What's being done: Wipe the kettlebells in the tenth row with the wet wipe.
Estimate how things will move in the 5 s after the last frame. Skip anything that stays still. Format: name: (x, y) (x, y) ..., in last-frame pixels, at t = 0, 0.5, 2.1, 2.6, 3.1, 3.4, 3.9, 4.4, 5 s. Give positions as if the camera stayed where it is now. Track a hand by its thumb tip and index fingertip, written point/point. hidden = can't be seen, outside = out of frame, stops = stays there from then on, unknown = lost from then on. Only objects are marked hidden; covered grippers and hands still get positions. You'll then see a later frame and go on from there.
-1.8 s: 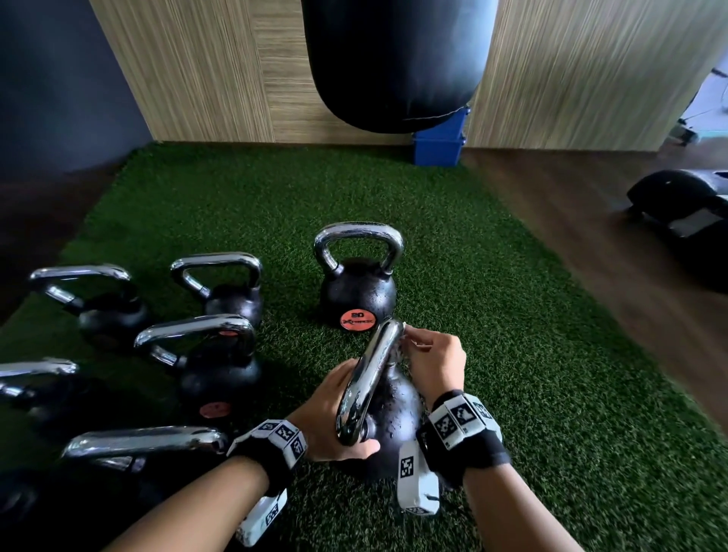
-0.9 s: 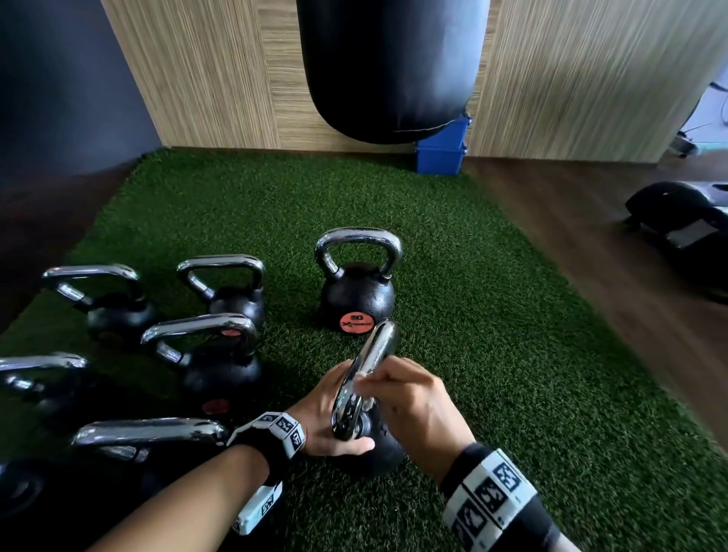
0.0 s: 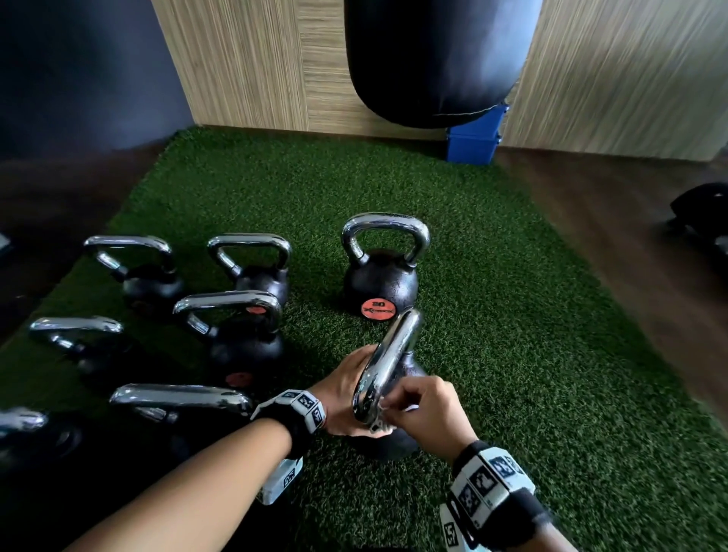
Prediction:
white wet wipe: (380, 417) (384, 406) (408, 350) (411, 350) (421, 335) (427, 326) hidden hidden (438, 302)
left hand: (377, 435)/(375, 351) (385, 427)/(378, 346) (391, 429)/(382, 350) (387, 431)/(379, 344) (387, 425)/(377, 346) (391, 433)/(391, 320) (379, 387)/(413, 316) (356, 366)/(417, 315) (371, 300)/(380, 293)
right hand: (387, 415)/(392, 408) (378, 395)/(383, 416) (396, 353)/(407, 340) (415, 340)/(430, 321) (402, 337)/(427, 329) (427, 325)/(422, 306) (425, 311)/(399, 301) (437, 343)/(430, 340) (444, 290)/(429, 291)

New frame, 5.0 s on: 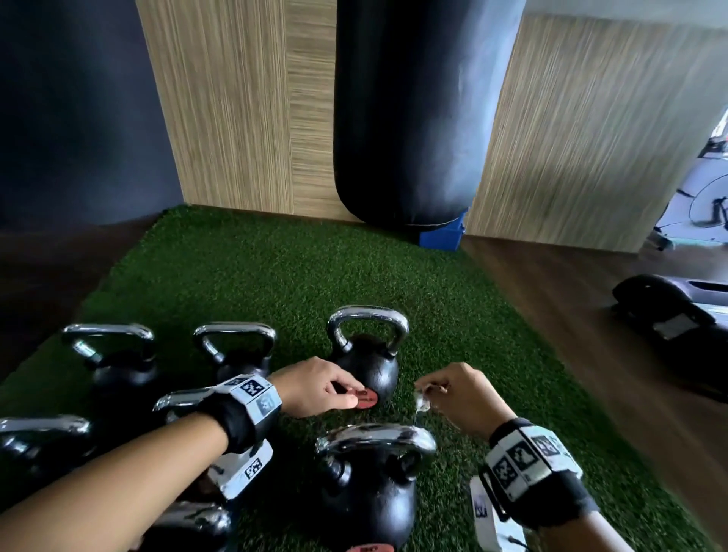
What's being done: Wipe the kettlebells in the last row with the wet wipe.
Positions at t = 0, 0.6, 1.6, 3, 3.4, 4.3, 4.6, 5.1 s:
white wet wipe: (422, 401) (407, 312) (381, 305) (408, 334) (402, 351) (384, 301) (390, 310) (379, 299)
left hand: (360, 400)/(367, 389) (363, 360)/(376, 345) unknown
right hand: (426, 388)/(413, 389) (408, 310)/(401, 299) (382, 301)/(374, 297) (408, 335)/(406, 326) (404, 352)/(402, 338) (384, 304)/(385, 283) (392, 317)/(393, 260) (385, 360)/(390, 353)

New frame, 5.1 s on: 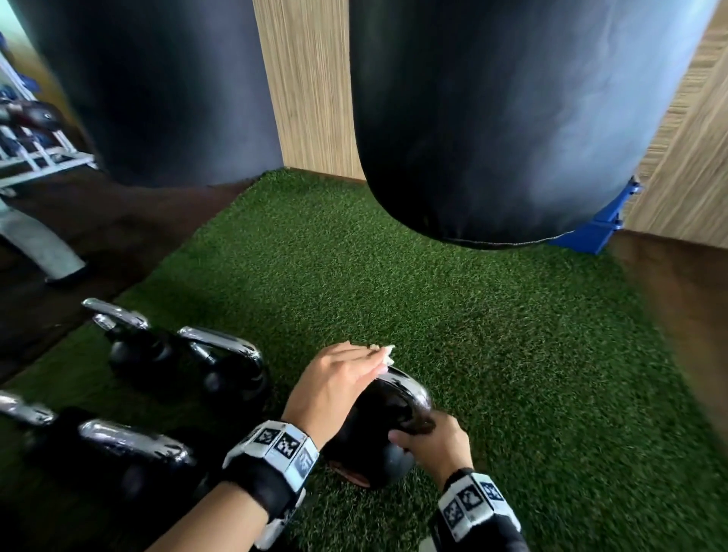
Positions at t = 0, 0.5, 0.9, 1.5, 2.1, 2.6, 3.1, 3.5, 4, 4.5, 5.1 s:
white wet wipe: (384, 355) (333, 350) (317, 360) (327, 392) (359, 377) (365, 370) (368, 339) (362, 356) (360, 403) (354, 478) (350, 425)
left hand: (384, 370)/(390, 350) (325, 347)/(336, 335) (306, 356)/(318, 353) (328, 393)/(330, 384) (355, 377)/(352, 364) (363, 375)/(353, 381) (367, 347)/(372, 345) (362, 351)/(364, 342) (365, 392)/(365, 385) (362, 465)/(362, 450) (358, 424)/(356, 410)
right hand: (390, 438)/(404, 427) (386, 431)/(402, 426) (385, 433)/(404, 421) (386, 438)/(411, 418) (411, 466)/(401, 456) (380, 427)/(384, 396) (375, 423)/(384, 398) (377, 426)/(383, 394) (375, 426)/(383, 401) (376, 426)/(388, 391) (393, 403)/(395, 387)

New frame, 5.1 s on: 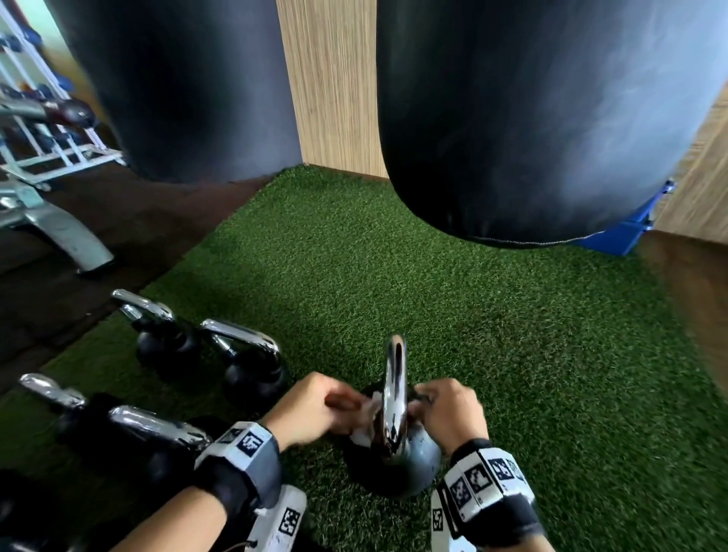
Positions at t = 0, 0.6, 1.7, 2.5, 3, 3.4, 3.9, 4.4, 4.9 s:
white wet wipe: (367, 421) (385, 367) (407, 374) (411, 355) (406, 411) (399, 451) (398, 444) hidden hidden
left hand: (376, 420)/(374, 407) (381, 364)/(365, 349) (399, 470)/(415, 388) (404, 470)/(409, 388) (402, 477)/(398, 390) (395, 473)/(392, 387) (400, 475)/(411, 392) (398, 475)/(408, 392) (393, 482)/(399, 422)
right hand: (410, 401)/(412, 386) (385, 376)/(388, 346) (405, 369)/(405, 369) (407, 359)/(405, 351) (405, 419)/(404, 406) (398, 456)/(401, 440) (393, 433)/(383, 441) (397, 435)/(385, 443) (397, 437)/(385, 429)

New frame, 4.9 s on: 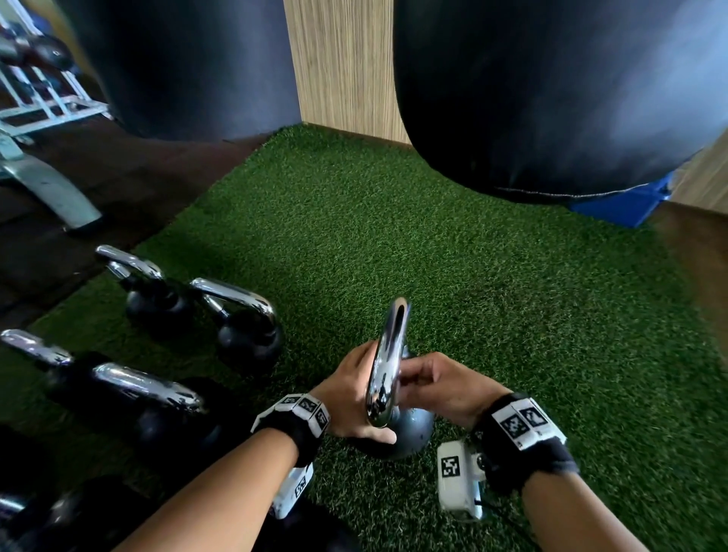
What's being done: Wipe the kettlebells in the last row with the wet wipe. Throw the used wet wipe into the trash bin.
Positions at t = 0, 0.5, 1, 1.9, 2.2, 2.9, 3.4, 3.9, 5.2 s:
white wet wipe: hidden hidden (382, 330) (381, 327) (390, 332) (417, 347) (441, 362) (441, 353) hidden
left hand: (390, 445)/(397, 386) (395, 442)/(405, 350) (395, 441)/(386, 342) (395, 440)/(389, 346) (373, 435)/(387, 343) (403, 326)/(411, 315) (378, 315)/(372, 304) (348, 338)/(353, 321) unknown
right hand: (395, 401)/(383, 393) (394, 369)/(376, 354) (398, 344)/(394, 331) (405, 333)/(402, 343) (413, 352)/(411, 357) (355, 386)/(386, 384) (409, 383)/(433, 378) (424, 369)/(432, 364) unknown

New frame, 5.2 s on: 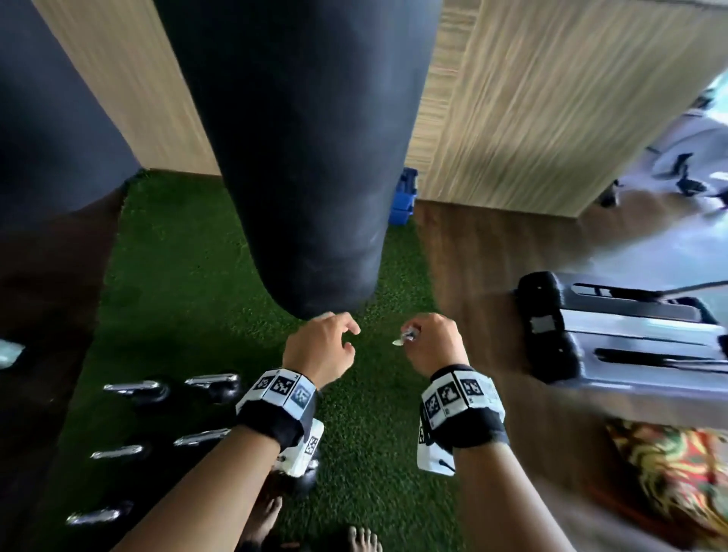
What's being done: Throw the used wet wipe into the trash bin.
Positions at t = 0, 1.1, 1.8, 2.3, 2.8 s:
white wet wipe: (405, 337) hidden outside outside hidden

